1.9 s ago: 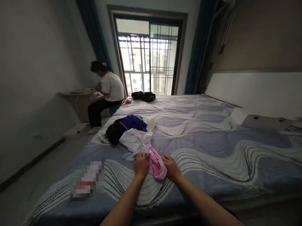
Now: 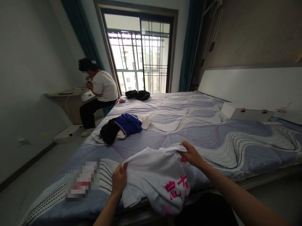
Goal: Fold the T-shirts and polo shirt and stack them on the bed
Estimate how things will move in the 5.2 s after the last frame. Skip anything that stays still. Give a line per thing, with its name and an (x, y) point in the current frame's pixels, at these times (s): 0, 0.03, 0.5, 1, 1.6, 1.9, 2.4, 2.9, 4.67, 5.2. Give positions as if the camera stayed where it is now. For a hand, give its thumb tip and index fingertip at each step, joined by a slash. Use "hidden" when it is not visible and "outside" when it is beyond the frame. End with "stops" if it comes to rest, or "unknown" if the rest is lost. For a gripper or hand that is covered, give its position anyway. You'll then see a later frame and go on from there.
white T-shirt with pink lettering: (157, 177) (157, 177) (166, 197) (156, 184) (158, 175) (156, 174) (155, 165) (155, 162) (155, 165) (155, 174)
left hand: (126, 164)/(128, 166) (126, 164)/(127, 167) (111, 183)/(108, 183) (136, 159)/(137, 160) (126, 153)/(127, 154) (126, 147)/(125, 149) (130, 134)/(128, 135) (130, 133)/(129, 134) (129, 198)/(123, 200) (111, 201)/(108, 205)
right hand: (177, 151)/(181, 151) (179, 154)/(181, 152) outside/(233, 218) (171, 161)/(171, 163) (183, 143)/(181, 144) (178, 142)/(180, 143) (173, 131)/(176, 133) (173, 127)/(174, 126) (188, 174)/(189, 177) (193, 175)/(194, 181)

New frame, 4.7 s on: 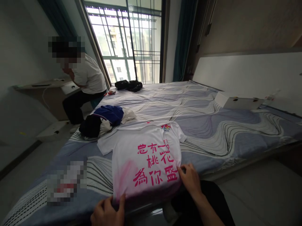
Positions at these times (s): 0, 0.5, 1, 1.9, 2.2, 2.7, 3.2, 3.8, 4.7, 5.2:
white T-shirt with pink lettering: (147, 160) (147, 170) (149, 169) (147, 164) (149, 160) (147, 159) (150, 161) (150, 161) (149, 160) (149, 163)
left hand: (119, 196)/(114, 198) (98, 203)/(97, 206) (102, 204)/(100, 203) (133, 161)/(135, 153) (137, 138)/(138, 134) (136, 124)/(135, 121) (126, 134)/(126, 129) (121, 145)/(120, 140) (116, 145)/(113, 141) (103, 141)/(99, 140)
right hand: (181, 167)/(182, 169) (186, 168)/(187, 173) (193, 167)/(190, 160) (162, 149)/(162, 140) (157, 136)/(160, 130) (155, 122)/(157, 118) (165, 126)/(167, 121) (186, 124)/(187, 125) (160, 139)/(162, 132) (161, 139)/(162, 132)

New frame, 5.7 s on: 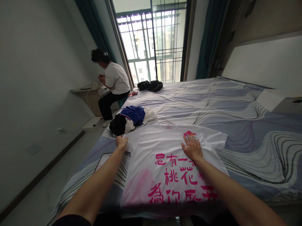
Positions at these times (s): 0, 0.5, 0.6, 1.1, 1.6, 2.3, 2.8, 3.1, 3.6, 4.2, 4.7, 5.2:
white T-shirt with pink lettering: (170, 166) (170, 165) (169, 166) (170, 167) (167, 165) (170, 167) (170, 168) (171, 168) (172, 165) (171, 168) (170, 168) (167, 159)

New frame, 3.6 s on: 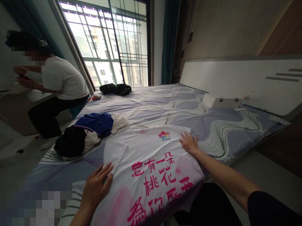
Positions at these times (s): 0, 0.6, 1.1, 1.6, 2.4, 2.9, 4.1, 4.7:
white T-shirt with pink lettering: (151, 173) (151, 176) (149, 176) (145, 168) (147, 167) (149, 168) (148, 173) (148, 168)
left hand: (111, 175)/(114, 167) (112, 175)/(114, 167) (113, 175)/(114, 166) (113, 137)/(116, 136) (130, 131)/(127, 128) (152, 135)/(148, 137) (157, 139)/(157, 141) (161, 141)/(160, 145)
right hand: (181, 139)/(182, 134) (183, 132)/(183, 131) (176, 147)/(174, 147) (156, 127)/(158, 125) (156, 125)/(158, 122) (183, 143)/(179, 137) (182, 147)/(178, 146) (162, 128)/(164, 129)

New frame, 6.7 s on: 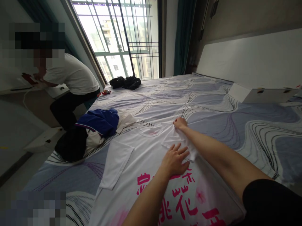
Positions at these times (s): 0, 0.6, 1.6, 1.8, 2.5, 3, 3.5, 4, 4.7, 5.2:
white T-shirt with pink lettering: (158, 181) (157, 180) (159, 185) (159, 185) (160, 188) (157, 196) (160, 190) (159, 185) (157, 176) (153, 174)
left hand: (188, 163)/(191, 154) (189, 160)/(191, 151) (175, 161)/(169, 149) (157, 194)/(152, 175) unknown
right hand: (174, 123)/(175, 124) (172, 125)/(174, 124) (205, 148)/(203, 140) (208, 172)/(209, 157) (242, 224)/(238, 221) (197, 165)/(190, 151) (195, 146)/(185, 141) (170, 138)/(169, 138) (176, 124)/(171, 123) (179, 120)/(178, 122)

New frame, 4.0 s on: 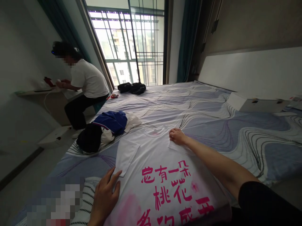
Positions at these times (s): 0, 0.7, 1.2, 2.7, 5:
white T-shirt with pink lettering: (160, 179) (159, 172) (155, 170) (159, 175) hidden
left hand: (117, 182)/(120, 172) (129, 169)/(131, 163) (185, 155)/(185, 148) (190, 161)/(194, 156) unknown
right hand: (171, 139)/(170, 139) (177, 127)/(173, 126) (180, 124)/(179, 126) (166, 128)/(166, 122) unknown

